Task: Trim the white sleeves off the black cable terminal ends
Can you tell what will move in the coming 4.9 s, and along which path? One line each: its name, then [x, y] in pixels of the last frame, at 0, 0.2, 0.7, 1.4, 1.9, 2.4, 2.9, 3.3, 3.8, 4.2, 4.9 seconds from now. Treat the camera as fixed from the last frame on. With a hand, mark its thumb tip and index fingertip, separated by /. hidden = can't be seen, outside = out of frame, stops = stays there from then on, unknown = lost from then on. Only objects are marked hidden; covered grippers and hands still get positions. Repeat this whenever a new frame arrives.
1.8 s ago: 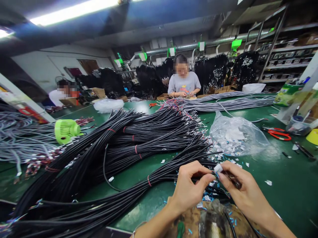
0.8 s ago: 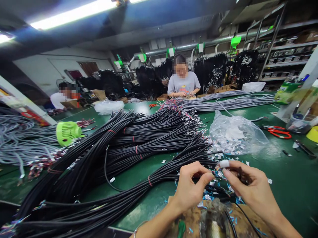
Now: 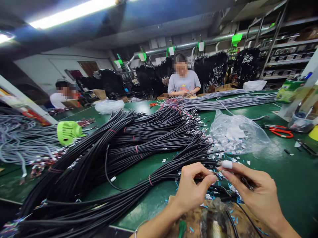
black thread snips: [246, 182] [246, 184] [245, 181] [241, 180] [242, 187] [242, 190] [237, 173] [240, 176] [239, 190] [239, 188] [241, 191]
left hand: [216, 176]/[214, 183] [217, 177]/[214, 183] [215, 175]/[212, 181] [214, 173]/[211, 180] [217, 178]/[217, 181] [214, 177]/[219, 179] [214, 183]/[220, 168] [215, 179]/[220, 172] [216, 180]/[214, 183] [217, 181]/[214, 182] [215, 178]/[209, 180]
right hand: [225, 174]/[222, 167] [226, 173]/[222, 166] [225, 174]/[222, 163] [226, 175]/[222, 163] [224, 177]/[222, 174] [230, 178]/[222, 173] [221, 171]/[227, 178] [221, 174]/[220, 167] [227, 179]/[219, 175] [227, 178]/[222, 177] [224, 179]/[220, 175]

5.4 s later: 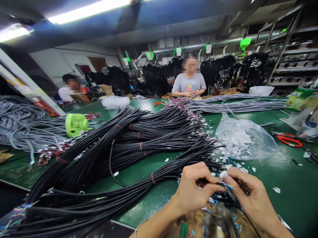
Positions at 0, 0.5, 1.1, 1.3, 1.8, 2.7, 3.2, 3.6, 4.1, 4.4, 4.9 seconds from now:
black thread snips: [243, 186] [240, 199] [249, 181] [246, 193] [268, 198] [246, 192] [244, 192] [246, 192] [248, 192] [258, 190] [250, 192]
black multi-wire cable: [220, 183] [217, 175] [220, 181] [219, 175] [215, 174] [214, 174] [214, 173] [216, 174] [213, 172] [222, 179] [222, 177]
left hand: [224, 187]/[218, 189] [211, 176]/[216, 183] [221, 183]/[220, 187] [217, 178]/[219, 183] [216, 177]/[215, 180] [208, 174]/[216, 177] [208, 177]/[216, 175] [211, 177]/[217, 176] [215, 170]/[213, 192] [220, 179]/[222, 185] [220, 180]/[223, 183]
right hand: [227, 178]/[228, 189] [227, 185]/[225, 183] [227, 176]/[229, 191] [226, 182]/[225, 181] [240, 182]/[239, 189] [227, 181]/[218, 174] [225, 180]/[219, 174] [227, 180]/[221, 173] [230, 181]/[225, 174] [232, 183]/[232, 180] [233, 182]/[230, 179]

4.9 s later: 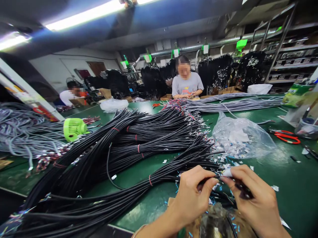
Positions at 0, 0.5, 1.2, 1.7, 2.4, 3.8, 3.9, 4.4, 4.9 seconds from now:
black thread snips: [244, 191] [242, 179] [236, 192] [236, 171] [246, 188] [251, 198] [251, 199] [242, 198] [247, 199]
left hand: [215, 180]/[218, 182] [215, 179]/[215, 181] [212, 175]/[214, 190] [212, 176]/[213, 182] [209, 172]/[211, 191] [212, 174]/[216, 189] [213, 174]/[216, 190] [212, 173]/[214, 191] [212, 174]/[215, 194]
right hand: [228, 181]/[225, 178] [221, 176]/[226, 182] [226, 180]/[220, 177] [220, 175]/[220, 174] [225, 179]/[223, 177] [229, 185]/[228, 177] [227, 184]/[227, 176] [225, 182]/[224, 174] [228, 181]/[226, 175]

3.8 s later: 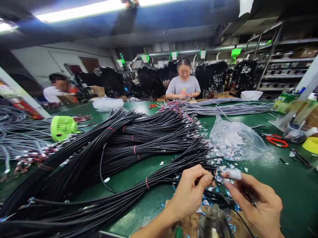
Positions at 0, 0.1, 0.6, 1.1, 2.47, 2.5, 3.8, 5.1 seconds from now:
black thread snips: [248, 196] [248, 197] [240, 197] [244, 198] [240, 188] [240, 188] [234, 157] [230, 178]
black multi-wire cable: hidden hidden hidden hidden hidden hidden [213, 165] [207, 167]
left hand: [212, 174]/[215, 189] [212, 175]/[215, 190] [212, 173]/[213, 191] [212, 174]/[214, 194] [213, 179]/[219, 171] [212, 179]/[220, 172] [211, 167]/[213, 161] [205, 167]/[205, 168]
right hand: [227, 185]/[227, 177] [226, 184]/[225, 176] [223, 182]/[223, 174] [226, 181]/[225, 175] [223, 180]/[225, 168] [223, 180]/[224, 168] [229, 155]/[224, 152] [214, 172]/[210, 166]

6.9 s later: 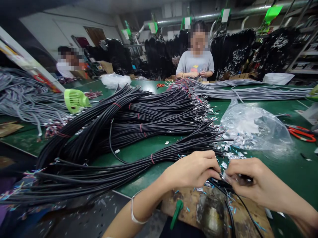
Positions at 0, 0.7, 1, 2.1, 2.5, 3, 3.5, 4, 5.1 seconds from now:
black thread snips: [244, 179] [238, 168] [247, 176] [305, 171] [254, 171] [255, 170] [253, 161] [247, 175] [247, 176]
black multi-wire cable: [220, 177] [220, 163] [217, 156] [224, 164] [222, 157] [224, 152] [227, 158] [216, 158] [216, 159]
left hand: [219, 175]/[219, 178] [221, 163]/[214, 166] [216, 150]/[218, 164] [223, 166]/[222, 170] [220, 155]/[221, 168] [223, 160]/[224, 149] [225, 165]/[236, 166] [213, 166]/[227, 172] [215, 166]/[228, 170]
right hand: [233, 182]/[237, 189] [215, 179]/[218, 184] [226, 167]/[226, 163] [279, 152]/[272, 163] [231, 163]/[232, 170] [232, 161]/[233, 164] [229, 159]/[226, 166] [228, 167]/[221, 158] [228, 166]/[221, 158]

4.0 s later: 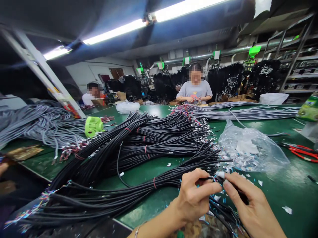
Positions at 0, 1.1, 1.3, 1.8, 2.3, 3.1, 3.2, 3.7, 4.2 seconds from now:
black thread snips: [242, 195] [242, 196] [243, 197] [245, 197] [245, 196] [240, 181] [241, 178] [240, 213] hidden
black multi-wire cable: [212, 178] [212, 179] [212, 179] [214, 176] [213, 178] [217, 185] [218, 187] [218, 188] [214, 185]
left hand: [207, 184]/[221, 191] [209, 185]/[222, 189] [210, 185]/[223, 189] [212, 178]/[212, 178] [215, 175]/[212, 191] [220, 185]/[217, 190] [222, 189]/[213, 191] [218, 184]/[216, 197] [215, 176]/[210, 195]
right hand: [223, 187]/[218, 178] [223, 186]/[218, 178] [223, 186]/[218, 179] [225, 184]/[221, 177] [226, 185]/[223, 180] [221, 183]/[225, 199] [228, 175]/[235, 191] [229, 196]/[222, 199] unknown

